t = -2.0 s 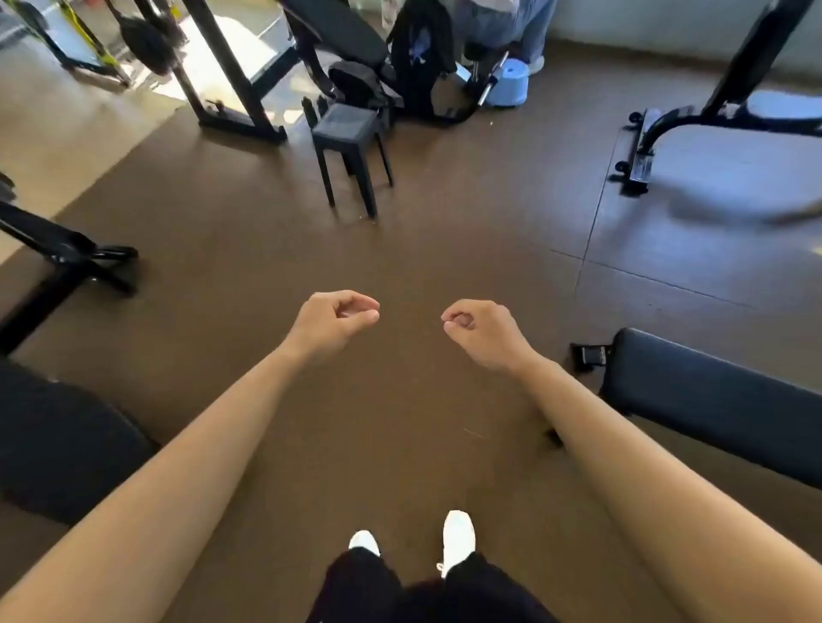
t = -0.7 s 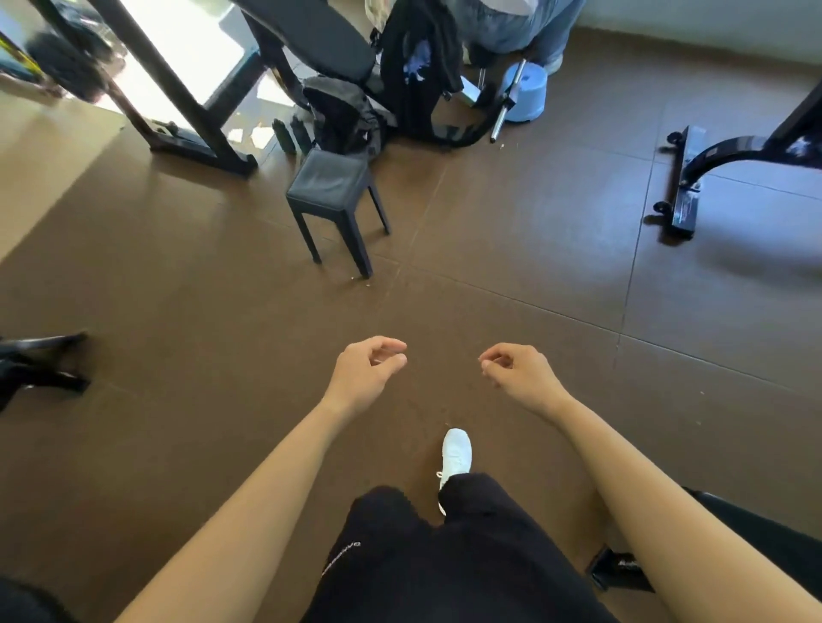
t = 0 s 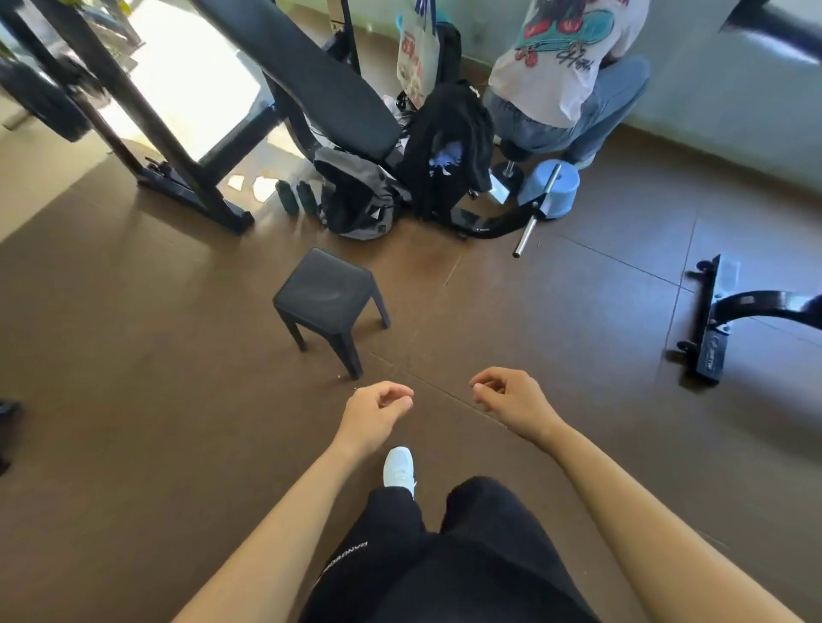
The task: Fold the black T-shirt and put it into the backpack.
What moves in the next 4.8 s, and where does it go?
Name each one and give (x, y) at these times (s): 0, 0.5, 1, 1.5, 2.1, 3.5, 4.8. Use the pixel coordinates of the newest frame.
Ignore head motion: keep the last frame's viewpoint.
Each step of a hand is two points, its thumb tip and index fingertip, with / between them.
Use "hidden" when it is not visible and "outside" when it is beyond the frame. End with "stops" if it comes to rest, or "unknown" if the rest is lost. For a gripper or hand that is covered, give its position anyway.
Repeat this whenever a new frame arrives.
black T-shirt with eagle print: (447, 141) (447, 141) (447, 141) (447, 141) (448, 150) (397, 116) (326, 126)
left hand: (406, 399)/(412, 396) (445, 232)/(448, 234) (441, 138)/(445, 138) (428, 59)/(434, 62) (447, 88)/(455, 89) (357, 61)/(345, 58) (267, 54)/(265, 67)
right hand: (478, 389)/(470, 391) (495, 235)/(489, 239) (484, 141)/(481, 145) (475, 81)/(474, 82) (482, 125)/(483, 123) (436, 65)/(444, 67) (362, 49)/(368, 56)

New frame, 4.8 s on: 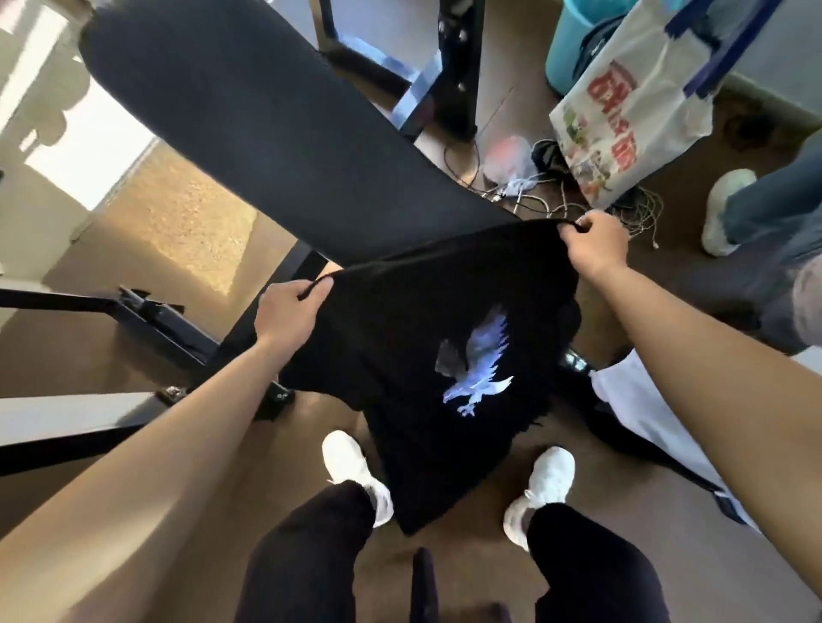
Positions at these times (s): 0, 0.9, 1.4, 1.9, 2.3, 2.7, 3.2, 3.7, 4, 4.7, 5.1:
black T-shirt with eagle print: (443, 360) (447, 341) (469, 354) (457, 357) (460, 344) (446, 349) (443, 346) (461, 361) (461, 354) (464, 330) (462, 331)
left hand: (326, 275)/(323, 312) (330, 277)/(339, 313) (350, 321)/(357, 322) (360, 328)/(358, 313) (363, 311)/(355, 302) (311, 304)/(312, 313) (299, 317)/(309, 327) (370, 311)/(376, 309) (397, 314)/(401, 304) (444, 334)/(442, 314) (444, 331)/(442, 315)
right hand: (563, 224)/(573, 237) (459, 259)/(462, 220) (409, 343)/(395, 312) (370, 276)/(379, 225) (367, 298)/(381, 226) (356, 287)/(383, 222) (369, 277)/(387, 234) (401, 342)/(402, 336) (450, 316)/(454, 301) (565, 280)/(564, 288) (571, 273)/(572, 268)

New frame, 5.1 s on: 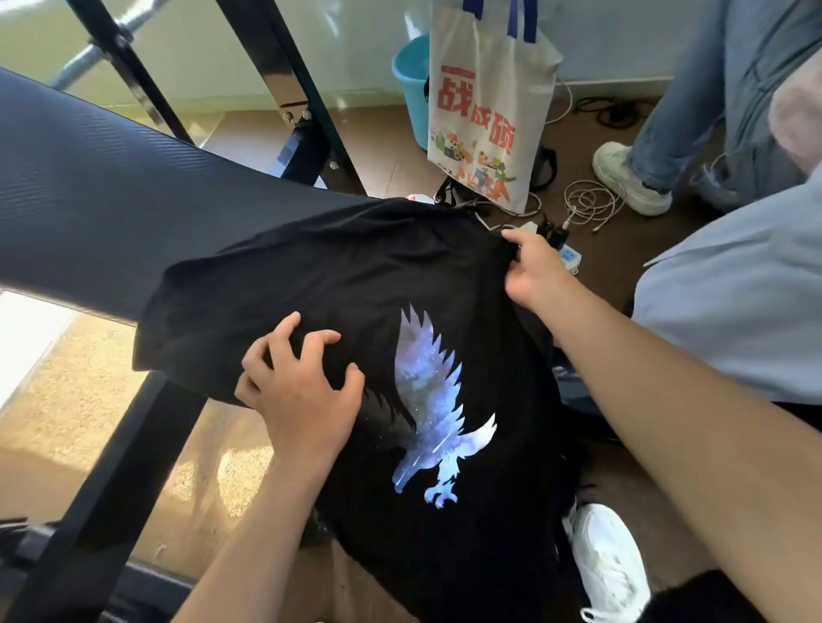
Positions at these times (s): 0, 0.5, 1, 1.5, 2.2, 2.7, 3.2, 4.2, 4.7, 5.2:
black T-shirt with eagle print: (411, 385) (402, 388) (413, 386) (425, 388) (416, 408) (394, 383) (399, 383) (394, 384) (406, 399) (403, 400)
left hand: (347, 370)/(332, 345) (350, 371)/(334, 344) (356, 345)/(352, 329) (471, 290)/(468, 269) (330, 284)/(338, 285) (325, 233)/(357, 217) (374, 224)/(384, 202) (235, 235)/(232, 223) (204, 286)/(190, 279) (388, 531)/(349, 512)
right hand: (496, 236)/(494, 232) (438, 325)/(417, 322) (458, 316)/(474, 278) (482, 313)/(499, 295) (443, 358)/(441, 356) (420, 340)/(399, 292) (419, 338)/(402, 290) (450, 293)/(453, 273) (472, 312)/(482, 303) (537, 396)/(549, 367)

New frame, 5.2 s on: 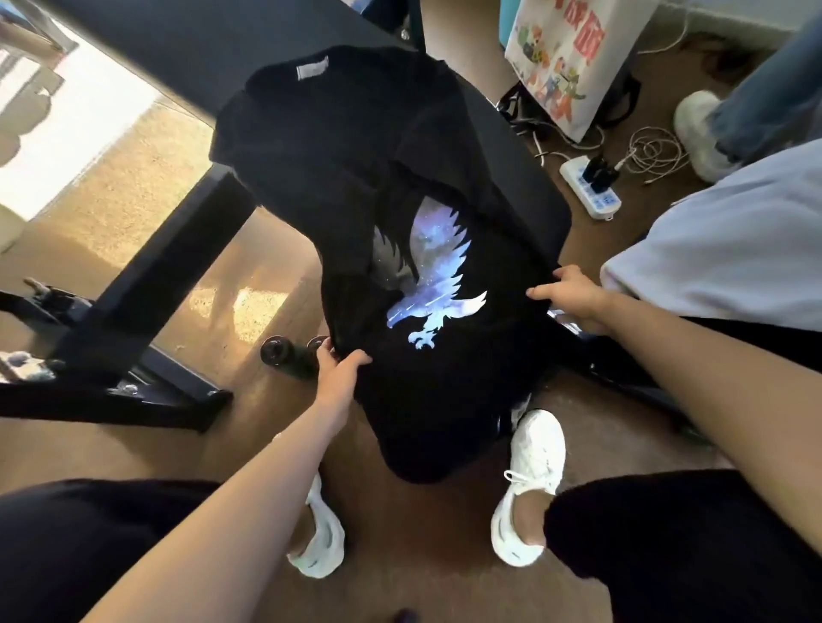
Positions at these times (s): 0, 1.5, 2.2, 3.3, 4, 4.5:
black T-shirt with eagle print: (411, 263) (418, 276) (411, 277) (377, 205) (396, 208) (403, 220)
left hand: (370, 358)/(342, 340) (370, 428)/(372, 411) (309, 335)/(306, 346) (147, 120)/(196, 153) (258, 168)/(225, 156) (212, 163)/(207, 178)
right hand: (528, 293)/(548, 276) (549, 300)/(564, 278) (572, 249)/(561, 277) (530, 92)/(521, 91) (487, 111)/(475, 92) (462, 59)/(461, 22)

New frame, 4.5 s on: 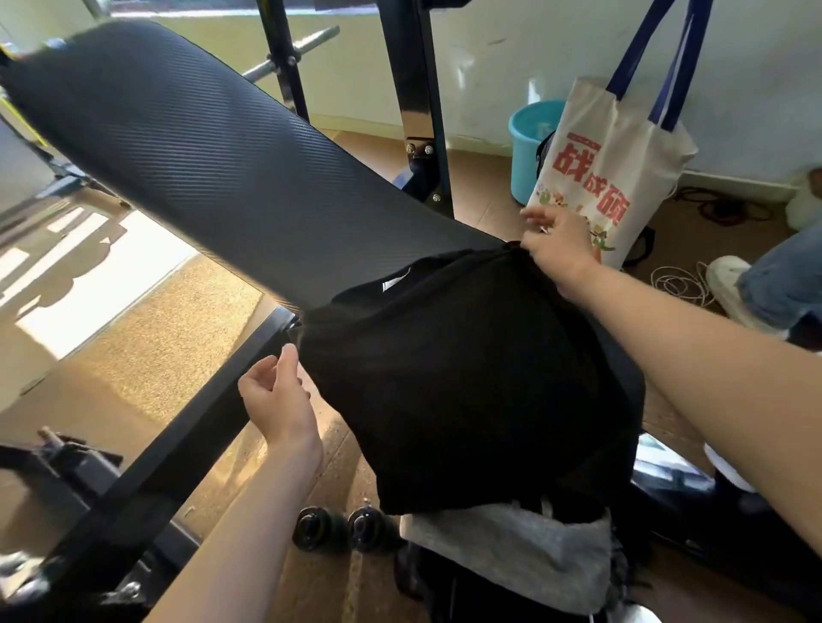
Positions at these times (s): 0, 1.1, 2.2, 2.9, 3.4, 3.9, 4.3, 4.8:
black T-shirt with eagle print: (469, 385) (458, 391) (470, 394) (511, 376) (567, 354) (556, 366) (560, 367) (510, 374)
left hand: (284, 346)/(274, 356) (367, 403)/(368, 401) (378, 400)/(370, 378) (387, 317)/(385, 318) (592, 274)/(579, 259) (537, 372)/(529, 345) (523, 299)/(495, 252) (430, 333)/(402, 342)
right hand: (527, 241)/(523, 211) (366, 344)/(329, 290) (422, 574)/(431, 435) (552, 434)/(539, 416) (669, 379)/(675, 361) (576, 467)/(587, 382) (573, 469)/(582, 383) (550, 419)/(552, 357)

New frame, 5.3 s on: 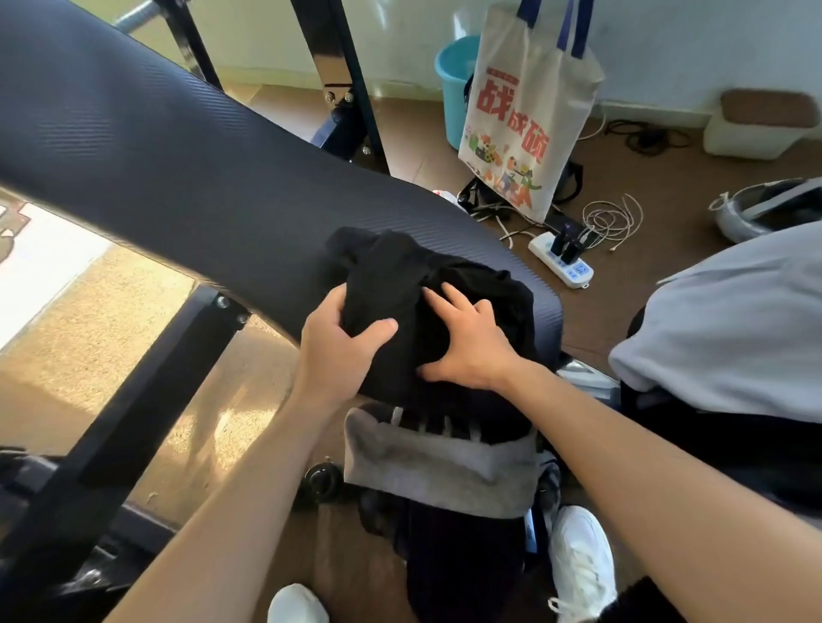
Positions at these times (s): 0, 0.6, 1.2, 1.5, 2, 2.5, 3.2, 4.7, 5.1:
black T-shirt with eagle print: (430, 334) (493, 333) (505, 347) (505, 347) (436, 346) (406, 422) outside outside (459, 511)
black and grey backpack: (450, 507) (450, 507) (450, 507) (450, 507) (450, 507) (450, 507) (450, 507) (440, 471) (451, 504)
left hand: (394, 322)/(384, 299) (487, 302)/(473, 291) (481, 339)/(461, 300) (501, 346)/(450, 292) (423, 349)/(412, 324) (381, 424)/(365, 356) outside (424, 602)/(409, 570) (433, 521)/(413, 502)
right hand: (418, 374)/(425, 284) (512, 315)/(505, 307) (516, 320)/(540, 302) (514, 330)/(534, 334) (461, 349)/(448, 324) (425, 387)/(417, 358) outside outside (474, 525)/(467, 482)

